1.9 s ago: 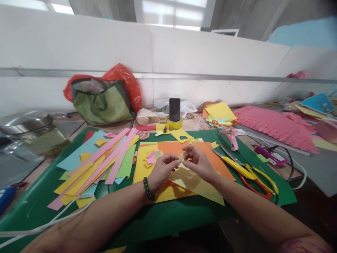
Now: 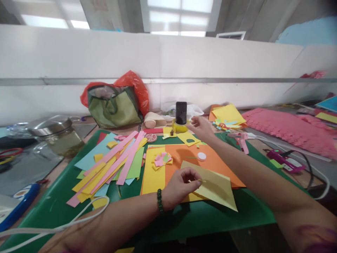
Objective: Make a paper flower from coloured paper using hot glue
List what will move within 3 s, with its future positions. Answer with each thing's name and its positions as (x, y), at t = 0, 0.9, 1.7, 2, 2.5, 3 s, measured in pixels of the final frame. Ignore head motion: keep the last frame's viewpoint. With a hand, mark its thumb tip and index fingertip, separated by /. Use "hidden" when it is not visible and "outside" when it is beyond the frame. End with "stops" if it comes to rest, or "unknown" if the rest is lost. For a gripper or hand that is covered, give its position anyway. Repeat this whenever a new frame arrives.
left hand: (209, 183)/(199, 181) (200, 179)/(195, 177) (199, 180)/(195, 178) (199, 181)/(195, 179) (198, 182)/(196, 180) (203, 181)/(195, 178)
right hand: (187, 125)/(191, 120) (175, 116)/(187, 112) (182, 110)/(183, 112) (180, 109)/(183, 114) (179, 114)/(183, 115) (190, 109)/(190, 110)

